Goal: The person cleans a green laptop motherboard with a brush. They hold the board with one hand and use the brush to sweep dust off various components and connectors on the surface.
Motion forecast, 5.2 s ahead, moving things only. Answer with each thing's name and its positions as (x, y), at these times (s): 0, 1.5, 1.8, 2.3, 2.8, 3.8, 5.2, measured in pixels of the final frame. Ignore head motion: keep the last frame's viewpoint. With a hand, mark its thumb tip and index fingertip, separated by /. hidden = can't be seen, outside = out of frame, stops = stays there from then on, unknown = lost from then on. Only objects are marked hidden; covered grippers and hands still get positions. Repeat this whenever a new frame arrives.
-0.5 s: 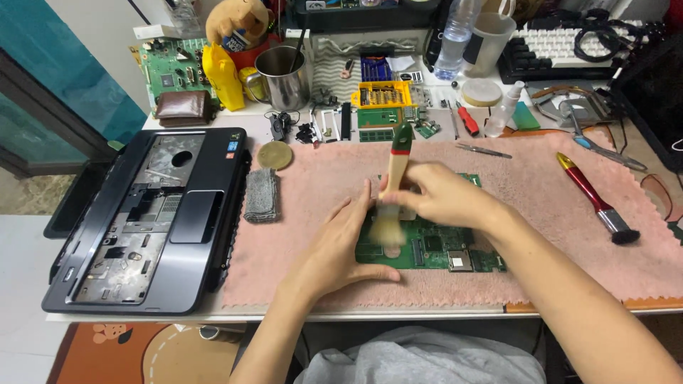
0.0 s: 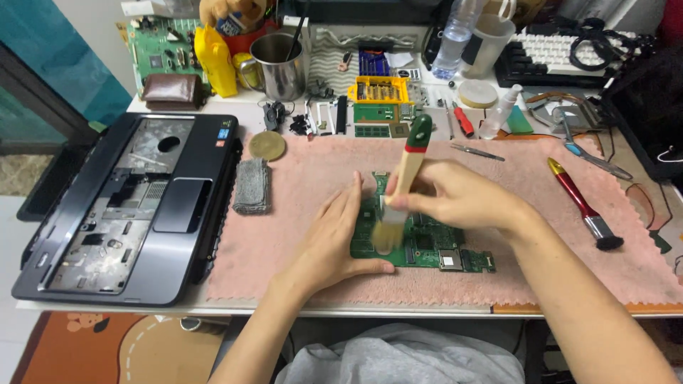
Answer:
wooden brush with green and red handle tip: (403, 183) (417, 126) (395, 157) (396, 148) (397, 139) (410, 135) (473, 141)
left hand: (388, 278)/(358, 177) (395, 266)/(359, 169) (398, 267)/(350, 167) (396, 275)/(361, 174) (393, 275)/(379, 197) (427, 243)/(421, 211) (427, 239)/(422, 210)
right hand: (390, 199)/(385, 193) (400, 149)/(395, 146) (388, 169)/(387, 169) (389, 162)/(391, 163) (387, 149)/(384, 145) (398, 139)/(406, 144) (462, 144)/(456, 158)

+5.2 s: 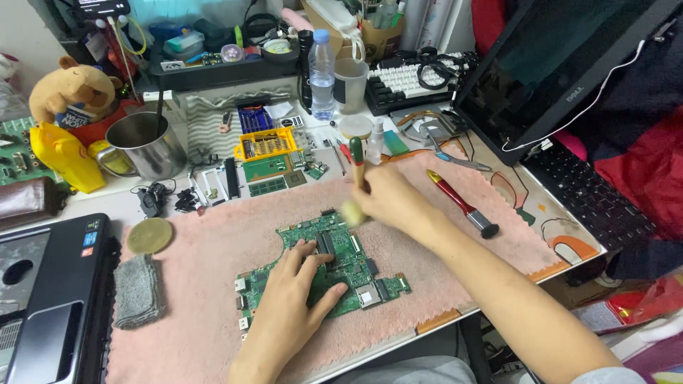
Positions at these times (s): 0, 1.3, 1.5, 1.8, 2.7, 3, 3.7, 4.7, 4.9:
wooden brush with green and red handle tip: (357, 181) (346, 187) (347, 193) (340, 196) (352, 202) (338, 199) (356, 199) (347, 246) (346, 255)
left hand: (343, 287)/(332, 258) (343, 288)/(331, 259) (343, 288)/(331, 259) (344, 286)/(331, 258) (344, 286)/(323, 251) (346, 288)/(314, 242) (346, 290)/(312, 239) (361, 323)/(317, 244) (361, 322)/(317, 243)
right hand: (349, 187)/(348, 200) (332, 197)/(337, 202) (333, 201)/(340, 205) (329, 208)/(335, 215) (343, 205)/(354, 216) (325, 208)/(329, 211) (344, 209)/(352, 219) (333, 255)/(347, 267) (340, 256)/(357, 268)

